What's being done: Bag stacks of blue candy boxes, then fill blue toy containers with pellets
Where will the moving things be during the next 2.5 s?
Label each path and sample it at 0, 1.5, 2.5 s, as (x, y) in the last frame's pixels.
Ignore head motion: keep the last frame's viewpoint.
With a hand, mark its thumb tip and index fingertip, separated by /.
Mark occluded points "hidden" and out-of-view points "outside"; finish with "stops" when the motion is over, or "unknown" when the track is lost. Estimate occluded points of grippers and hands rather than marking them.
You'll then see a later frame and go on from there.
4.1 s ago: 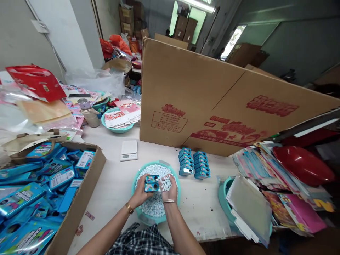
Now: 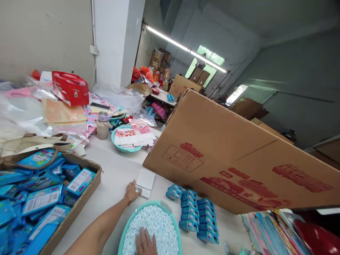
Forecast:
left hand: (141, 190)/(135, 179) (84, 179)/(82, 178) unknown
right hand: (138, 249)/(134, 233) outside/(133, 249) (113, 247)/(118, 236)

